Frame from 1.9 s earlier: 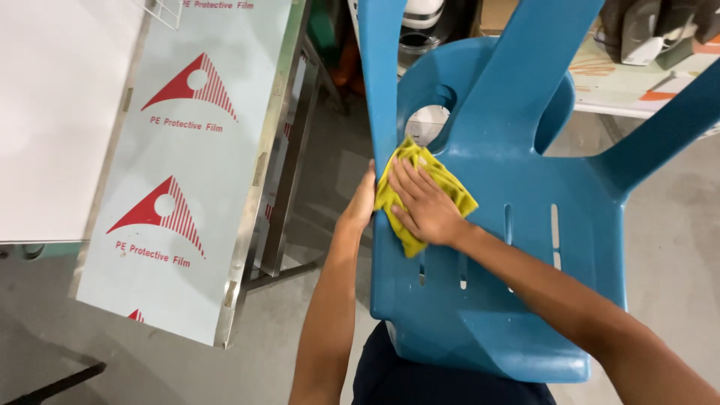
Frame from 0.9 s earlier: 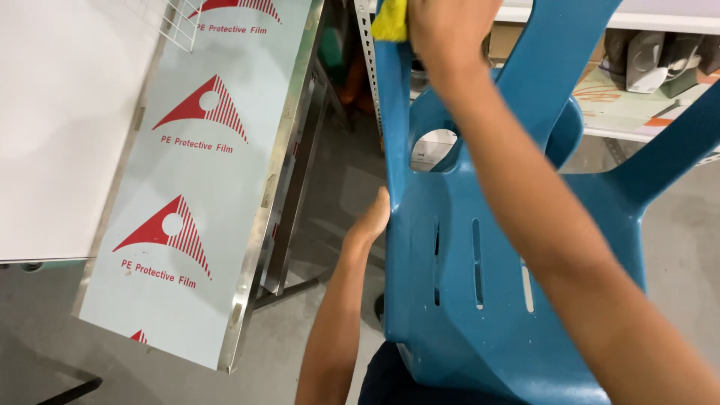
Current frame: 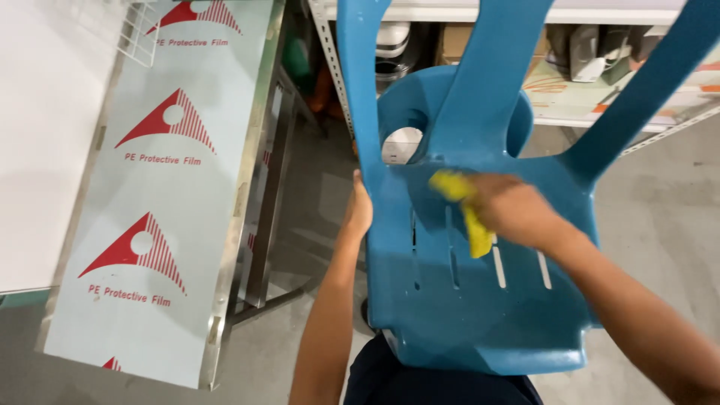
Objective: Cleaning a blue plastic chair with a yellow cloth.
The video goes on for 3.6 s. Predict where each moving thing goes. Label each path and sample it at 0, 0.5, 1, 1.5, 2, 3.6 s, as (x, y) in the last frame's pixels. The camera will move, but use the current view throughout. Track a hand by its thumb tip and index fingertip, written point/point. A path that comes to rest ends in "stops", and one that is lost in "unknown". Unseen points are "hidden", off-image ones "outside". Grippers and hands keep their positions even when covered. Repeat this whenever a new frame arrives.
blue plastic chair: (477, 191) (487, 192) (489, 189) (463, 216) (453, 243) (456, 214)
yellow cloth: (467, 208) (507, 203) (495, 234) (495, 234) (495, 234) (538, 40)
left hand: (357, 173)/(368, 172) (371, 171)/(379, 173) (408, 208)/(395, 199) (370, 229)/(364, 221) (349, 266)/(343, 255) (342, 347)/(366, 344)
right hand: (469, 210)/(462, 184) (496, 238)/(507, 199) (560, 216)/(601, 192) (557, 256)/(566, 255) (537, 306)/(576, 292) (509, 37)/(522, 33)

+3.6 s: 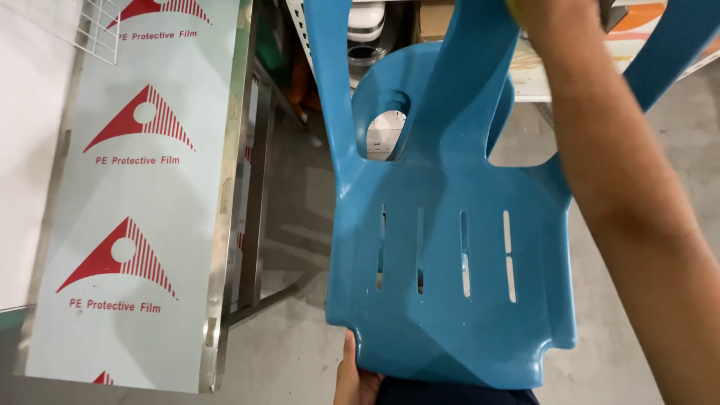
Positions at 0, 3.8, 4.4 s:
yellow cloth: (514, 11) hidden (538, 186)

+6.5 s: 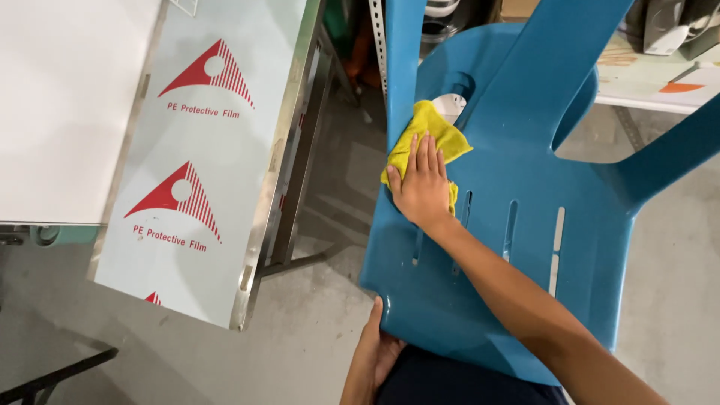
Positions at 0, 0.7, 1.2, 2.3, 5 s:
yellow cloth: (428, 149) (419, 163) (393, 57) (427, 162) hidden
left hand: (375, 300)/(401, 300) (382, 195)/(383, 186) (393, 197)/(382, 189) (391, 201)/(382, 193) (396, 197)/(387, 184)
right hand: (390, 171)/(415, 140) (392, 186)/(407, 150) (371, 101)/(378, 53) (410, 196)/(414, 164) unknown

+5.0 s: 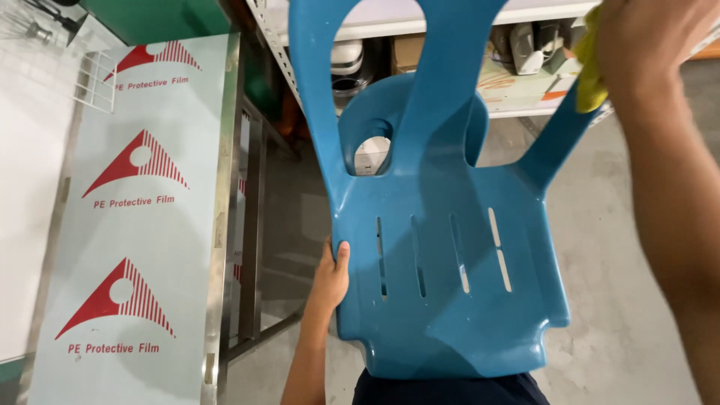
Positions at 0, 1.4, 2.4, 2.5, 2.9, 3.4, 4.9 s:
yellow cloth: hidden (604, 88) (439, 149) (432, 116) (492, 19) hidden (455, 205)

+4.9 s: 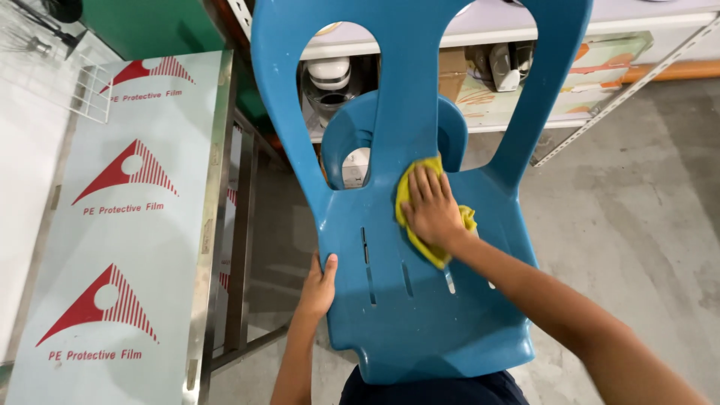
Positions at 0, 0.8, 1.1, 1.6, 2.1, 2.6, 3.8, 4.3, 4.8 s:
blue plastic chair: (411, 197) (405, 178) (405, 176) (402, 175) (404, 176) (412, 171) (414, 185) (406, 208) (410, 206)
yellow cloth: (430, 211) (420, 210) (414, 221) (404, 143) outside outside (496, 199) (488, 233) (429, 252)
left hand: (332, 254)/(322, 244) (332, 255)/(323, 247) (332, 255)/(324, 249) (331, 252)/(321, 249) (330, 252)/(317, 249) (339, 245)/(325, 245) (331, 239)/(325, 233) (311, 271)/(320, 267) (308, 345)/(311, 333)
right hand: (402, 205)/(411, 174) (389, 205)/(403, 172) (379, 232)/(390, 192) (379, 145)/(388, 111) outside outside (508, 171)/(518, 169) (490, 213)/(523, 195) (411, 251)/(414, 212)

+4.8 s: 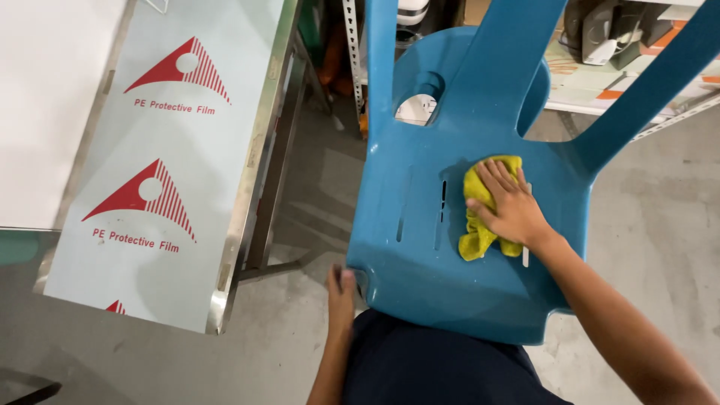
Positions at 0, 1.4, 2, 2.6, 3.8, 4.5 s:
yellow cloth: (491, 206) (392, 224) (382, 234) (385, 214) (434, 145) (505, 158)
left hand: (343, 271)/(343, 264) (365, 276)/(384, 272) (367, 278)/(384, 274) (365, 276)/(384, 274) (365, 276)/(382, 271) (363, 282)/(376, 279)
right hand: (471, 201)/(483, 162) (373, 227)/(371, 188) (369, 236)/(371, 193) (369, 218)/(373, 179) (416, 147)/(422, 113) (490, 158)/(508, 125)

